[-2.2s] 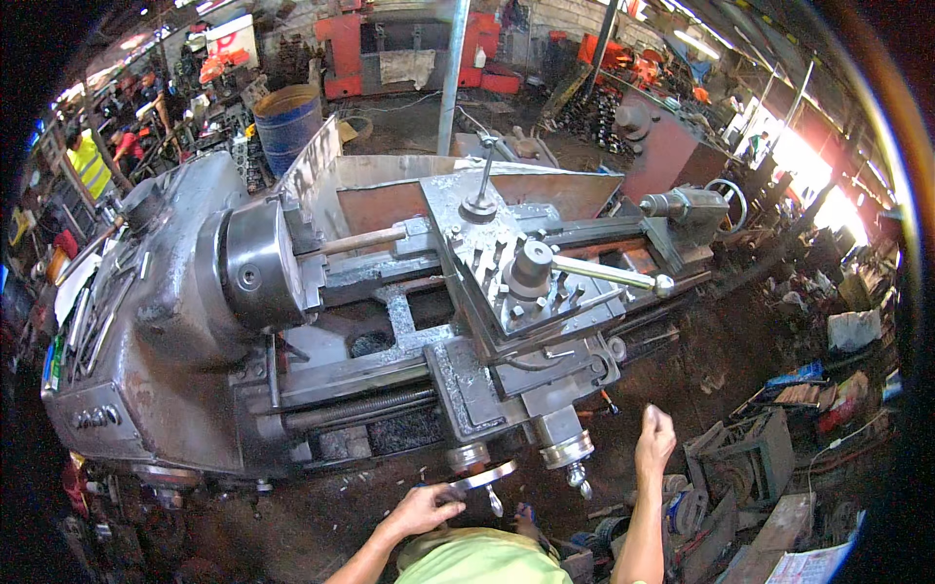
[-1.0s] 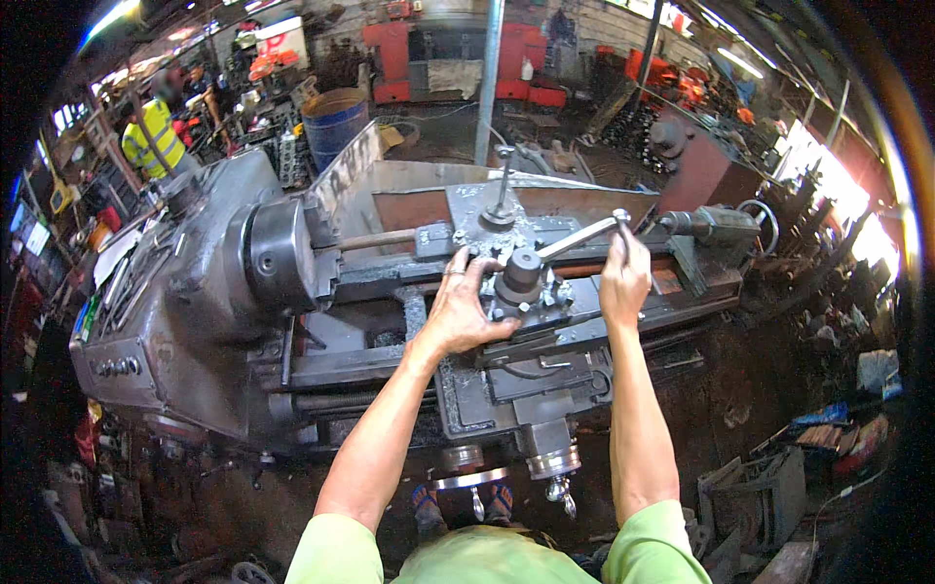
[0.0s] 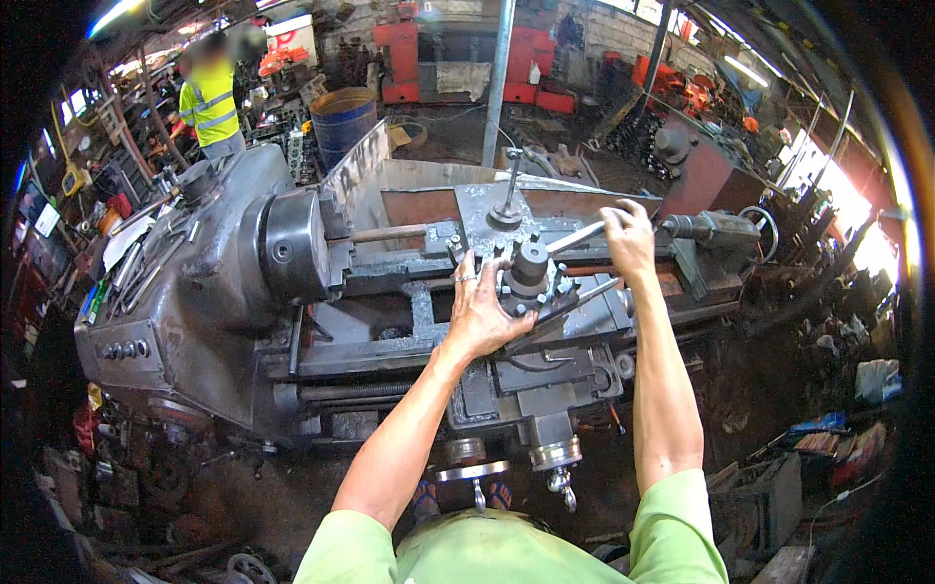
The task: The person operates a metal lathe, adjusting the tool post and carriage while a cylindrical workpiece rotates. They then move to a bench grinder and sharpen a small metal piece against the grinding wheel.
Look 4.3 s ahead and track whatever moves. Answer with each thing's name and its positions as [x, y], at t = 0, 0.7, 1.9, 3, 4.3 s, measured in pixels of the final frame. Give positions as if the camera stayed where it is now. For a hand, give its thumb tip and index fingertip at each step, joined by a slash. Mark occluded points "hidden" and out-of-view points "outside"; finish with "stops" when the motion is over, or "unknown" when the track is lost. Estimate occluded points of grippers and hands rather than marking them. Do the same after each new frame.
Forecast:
chrome ball-end locking lever: [581, 235] [589, 266] [590, 261] [589, 266] [592, 275]
left hand: [529, 316]/[502, 260] [531, 314]/[502, 255] [200, 464]/[210, 459] [182, 416]/[194, 425] [144, 207]/[140, 216]
right hand: [612, 212]/[612, 206] [603, 282]/[625, 269] [621, 267]/[632, 265] [616, 271]/[627, 273] [623, 291]/[636, 281]

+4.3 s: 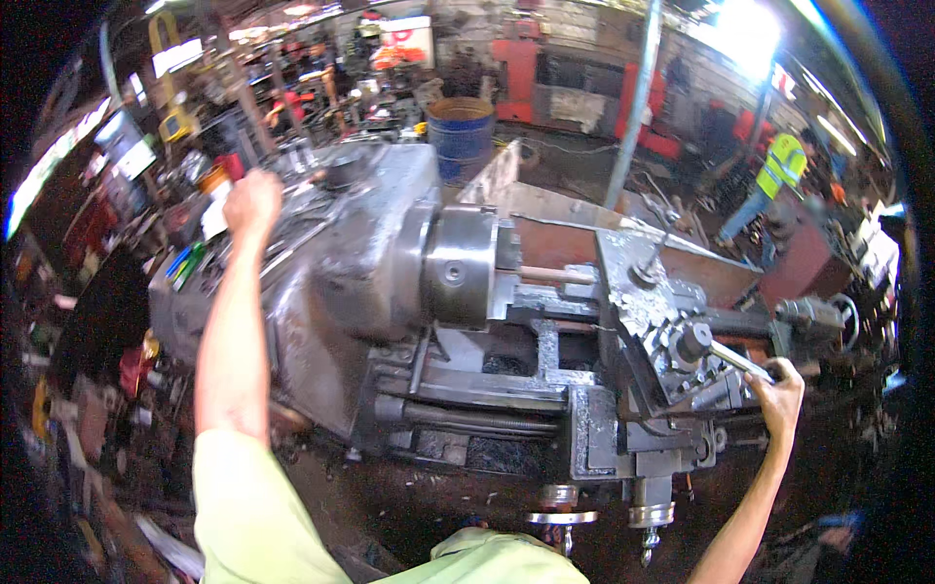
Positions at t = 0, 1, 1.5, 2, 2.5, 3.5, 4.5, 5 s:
steel vernier caliper: hidden hidden hidden hidden hidden hidden [494, 427] [566, 431]
left hand: [266, 177]/[258, 185] [446, 506]/[434, 499] outside [449, 563]/[442, 561] [249, 455]/[251, 454] [193, 222]/[197, 225] [456, 537]/[462, 497] [331, 201]/[333, 185]
right hand: [751, 376]/[762, 369] [783, 385]/[774, 375] [637, 543]/[640, 545] [558, 544]/[562, 544] [507, 557]/[505, 559] [576, 583]/[581, 581] [486, 456]/[482, 431] [579, 432]/[560, 440]

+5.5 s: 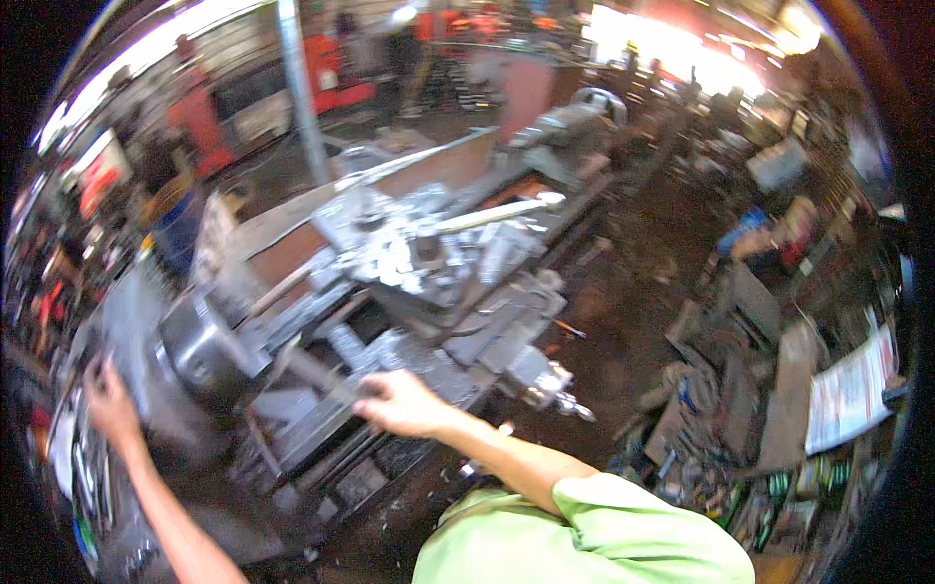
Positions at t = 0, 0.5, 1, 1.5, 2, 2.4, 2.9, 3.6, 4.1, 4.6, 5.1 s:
steel vernier caliper: [329, 383] [186, 445] [310, 354] [318, 324] [306, 319] [305, 317] [343, 330] [392, 382] stops
left hand: [108, 361]/[100, 356] [106, 367]/[108, 356] [124, 361]/[120, 360] [122, 364]/[119, 366] [121, 364]/[119, 368] [120, 364]/[118, 368] [119, 366]/[117, 370] stops
right hand: [353, 405]/[354, 402] [192, 456]/[195, 446] [298, 351]/[291, 357] [310, 314]/[305, 315] [300, 317]/[297, 318] [299, 318]/[297, 318] [344, 349]/[333, 333] [414, 387]/[405, 381] stops

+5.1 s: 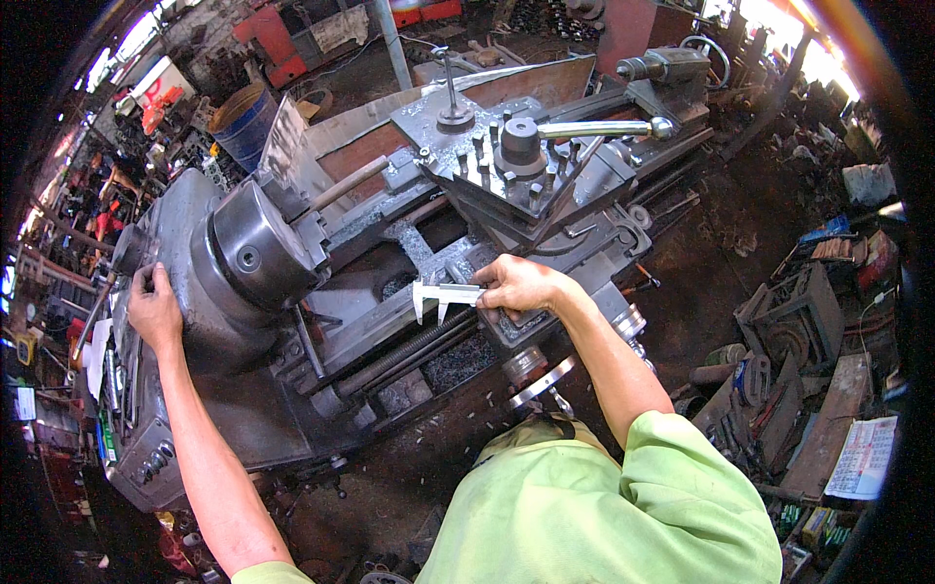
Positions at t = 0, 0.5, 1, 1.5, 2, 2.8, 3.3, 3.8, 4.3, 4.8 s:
steel vernier caliper: [459, 295] [461, 294] [461, 295] [412, 325] [146, 408] hidden hidden hidden hidden hidden
left hand: [155, 264]/[154, 267] [155, 265]/[152, 266] [157, 264]/[153, 266] [421, 380]/[379, 346] [176, 456]/[155, 445] [275, 461]/[256, 454] [519, 531]/[509, 534] [521, 490]/[507, 492] [544, 517]/[532, 525] [529, 492]/[512, 499]
right hand: [483, 306]/[471, 294] [483, 305]/[472, 295] [485, 306]/[475, 296] [414, 330]/[405, 317] [463, 349]/[450, 337] [661, 298]/[655, 289] [656, 262]/[660, 259] [639, 283]/[646, 273] [637, 292]/[638, 288] [631, 291]/[635, 291]

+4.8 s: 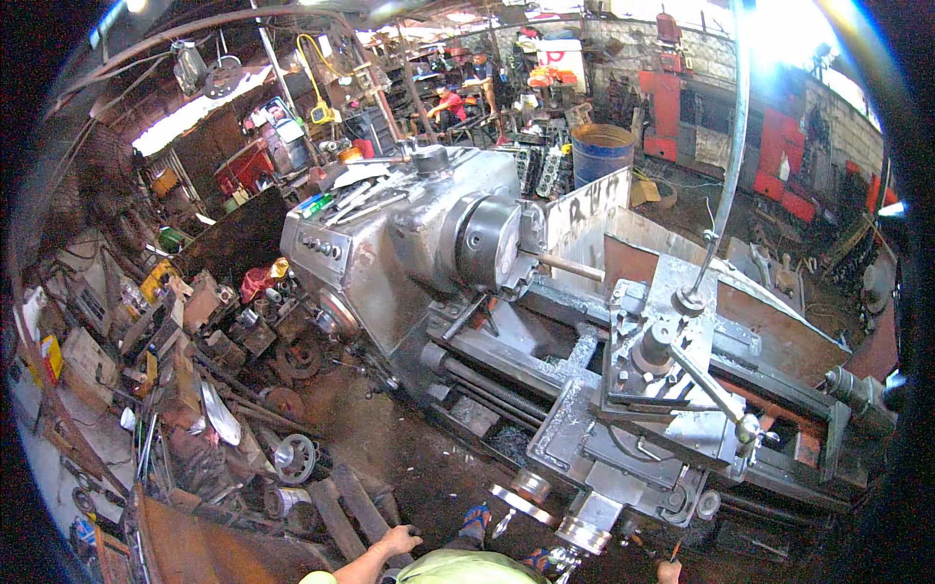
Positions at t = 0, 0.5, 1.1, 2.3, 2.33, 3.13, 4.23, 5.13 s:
chrome ball-end locking lever: [710, 387] [710, 387] [710, 387] [710, 387] [710, 387] [710, 387] [710, 387] [739, 379]
orange control lever with black knob: [676, 553] [675, 552] [675, 553] [679, 553] [679, 554] [710, 530] hidden hidden
left hand: [423, 540]/[413, 530] [421, 548]/[409, 538] [425, 545]/[413, 532] [427, 549]/[418, 539] [427, 548]/[417, 539] [513, 523]/[504, 516] [398, 423]/[391, 422] [357, 350]/[350, 353]
right hand: [659, 557]/[661, 561] [658, 556]/[662, 561] [660, 557]/[664, 560] [664, 555]/[670, 559] [664, 554]/[669, 558] [703, 529]/[715, 524] [801, 488]/[807, 477] [783, 385]/[800, 405]

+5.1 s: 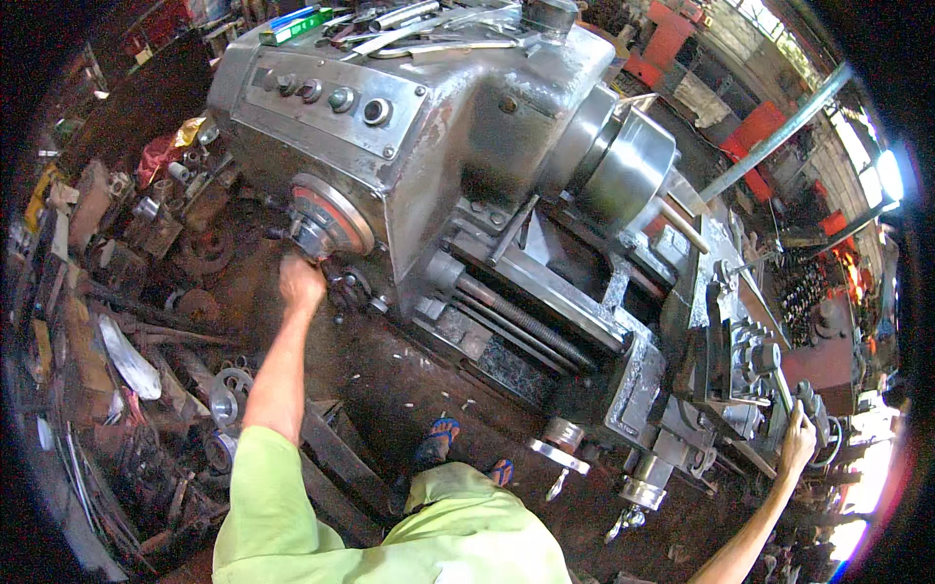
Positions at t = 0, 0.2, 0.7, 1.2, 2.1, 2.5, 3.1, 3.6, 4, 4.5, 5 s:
chrome carriage handwheel: [560, 456] [560, 456] [560, 456] [560, 456] [560, 456] [560, 456] [560, 456] [560, 456] [560, 456] [554, 458] [526, 447]
left hand: [320, 255]/[307, 258] [317, 245]/[307, 235] [350, 302]/[337, 289] [392, 314]/[372, 303] [283, 244]/[284, 240] [250, 208]/[262, 201] [241, 209]/[265, 207] [378, 480]/[363, 473] [454, 466]/[439, 450] [532, 466]/[526, 427] [498, 443]/[479, 429]
right hand: [800, 403]/[797, 414] [801, 404]/[798, 413] [801, 406]/[799, 411] [802, 409]/[798, 417] [801, 405]/[797, 415] [802, 403]/[798, 414] [795, 397]/[790, 405] [709, 476]/[701, 479] [684, 448]/[675, 456] [683, 456]/[680, 459] [640, 492]/[640, 490]

